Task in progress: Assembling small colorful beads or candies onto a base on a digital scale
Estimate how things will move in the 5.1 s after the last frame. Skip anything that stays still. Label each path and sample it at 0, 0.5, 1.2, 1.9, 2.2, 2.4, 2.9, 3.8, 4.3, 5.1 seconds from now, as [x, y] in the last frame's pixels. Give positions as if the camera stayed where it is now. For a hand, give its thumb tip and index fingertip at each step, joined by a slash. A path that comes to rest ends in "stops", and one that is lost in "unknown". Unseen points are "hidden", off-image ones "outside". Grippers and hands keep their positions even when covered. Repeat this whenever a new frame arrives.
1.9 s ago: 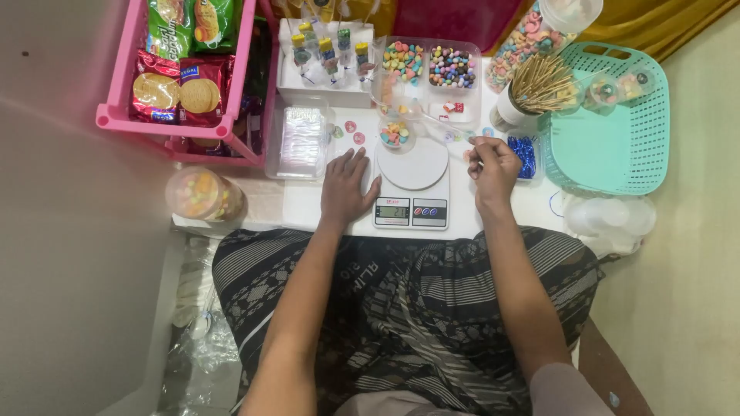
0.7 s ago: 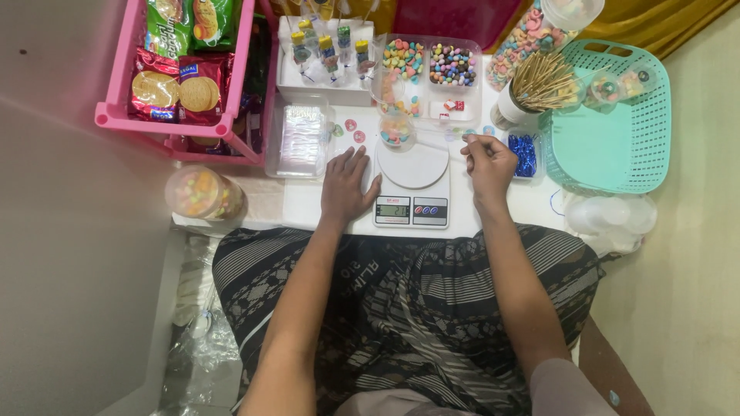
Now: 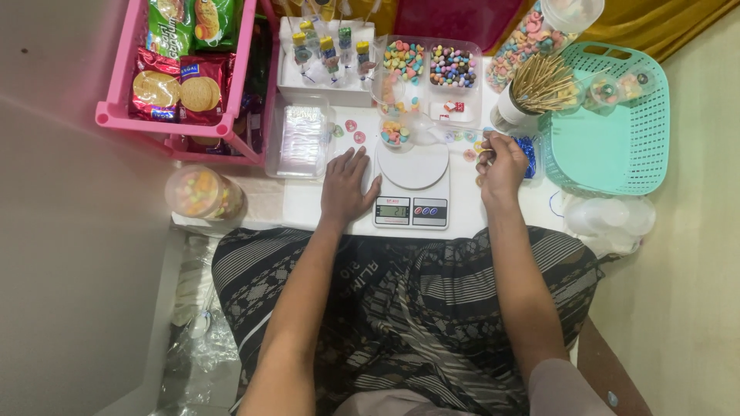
clear plastic spoon: [446, 135] [453, 127] [426, 122] [422, 119] [429, 118] [427, 118] [429, 109] [425, 116] [426, 112] [426, 107]
left hand: [381, 176]/[367, 158] [379, 178]/[379, 148] stops
right hand: [495, 135]/[488, 135] [504, 135]/[494, 133] [462, 131]/[460, 128] [452, 136]/[449, 134] [460, 135]/[457, 134] [460, 133]/[460, 133] [457, 127]/[456, 127] stops

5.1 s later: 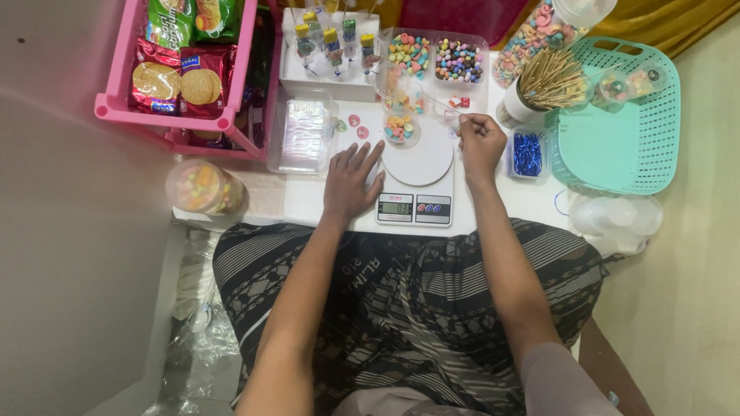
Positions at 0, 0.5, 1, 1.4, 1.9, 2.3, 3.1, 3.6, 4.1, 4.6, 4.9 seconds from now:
right hand: [463, 119]/[463, 118] [461, 121]/[460, 121] [438, 125]/[439, 124] [451, 122]/[449, 122] [453, 120]/[453, 119] [470, 121]/[469, 120] [454, 119]/[453, 121] [459, 121]/[458, 121] [475, 115]/[474, 114] [450, 122]/[449, 121] [457, 122]/[455, 121]

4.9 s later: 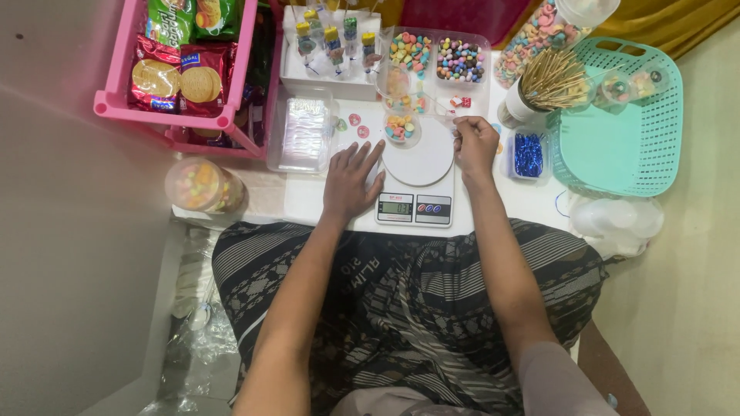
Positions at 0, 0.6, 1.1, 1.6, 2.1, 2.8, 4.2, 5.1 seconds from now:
clear plastic spoon: [431, 102] [425, 105] [426, 109] [444, 133] [432, 149] [446, 124] [426, 110] [427, 111]
right hand: [459, 123]/[457, 122] [447, 122]/[442, 130] [457, 125]/[448, 132] [480, 144]/[472, 150] [461, 162]/[462, 167] [480, 135]/[474, 138] [455, 121]/[453, 120] [456, 124]/[452, 123]

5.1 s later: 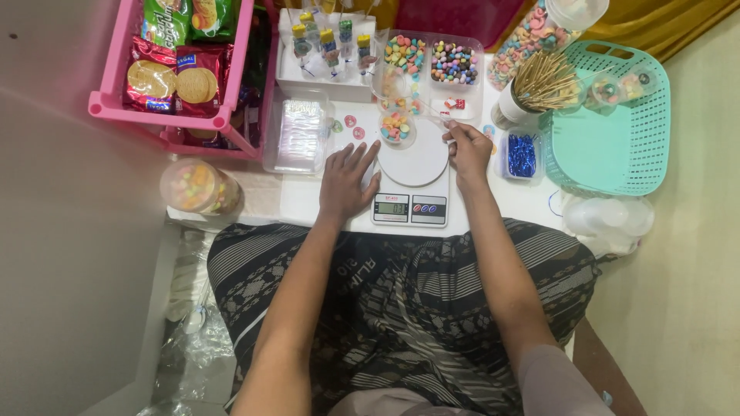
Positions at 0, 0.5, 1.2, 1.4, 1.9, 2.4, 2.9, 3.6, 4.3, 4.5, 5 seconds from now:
clear plastic spoon: [423, 112] [433, 115] [434, 141] [432, 140] [457, 122] [435, 111] [422, 112] [423, 108] [424, 108] [422, 109] [419, 102]
right hand: [452, 124]/[447, 124] [469, 122]/[463, 122] [469, 143]/[468, 141] [470, 142]/[466, 139] [490, 133]/[486, 128] [465, 126]/[464, 122] [450, 127]/[448, 125] [451, 128]/[447, 128] [453, 125]/[451, 126] [451, 128]/[450, 130] [439, 123]/[437, 124]

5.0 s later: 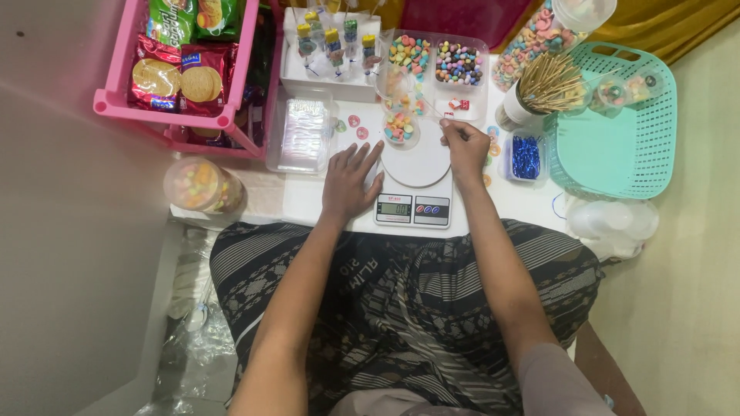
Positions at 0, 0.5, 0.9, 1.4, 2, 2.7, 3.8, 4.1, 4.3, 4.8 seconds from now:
clear plastic spoon: [424, 102] [432, 111] [457, 115] [442, 139] [461, 167] [467, 148] [429, 77] [431, 87] [429, 88] [433, 81]
right hand: [444, 123]/[442, 125] [463, 124]/[460, 124] [490, 134]/[485, 134] [472, 156]/[474, 154] [504, 175]/[500, 170] [485, 170]/[482, 166] [459, 83]/[456, 82] [463, 97]/[459, 95] [457, 105]/[455, 102] [457, 103]/[455, 97]

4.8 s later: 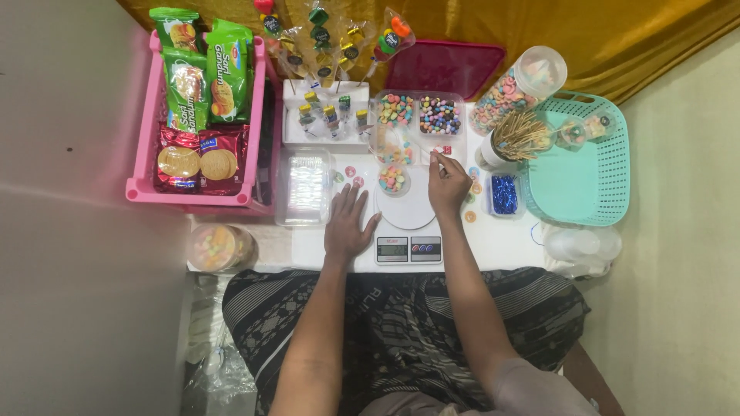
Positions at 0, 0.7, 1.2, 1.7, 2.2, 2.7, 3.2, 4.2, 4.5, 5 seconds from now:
clear plastic spoon: [412, 141] [409, 144] [420, 164] [421, 187] [430, 199] [423, 201] [422, 204] [423, 201] [424, 201] [437, 202]
right hand: [434, 158]/[432, 154] [432, 159]/[428, 156] [451, 163]/[446, 163] [448, 201]/[446, 195] [457, 222]/[452, 215] [445, 226]/[441, 221] [440, 230]/[437, 223] [443, 228]/[440, 223] [446, 227]/[443, 223] [458, 229]/[454, 224]

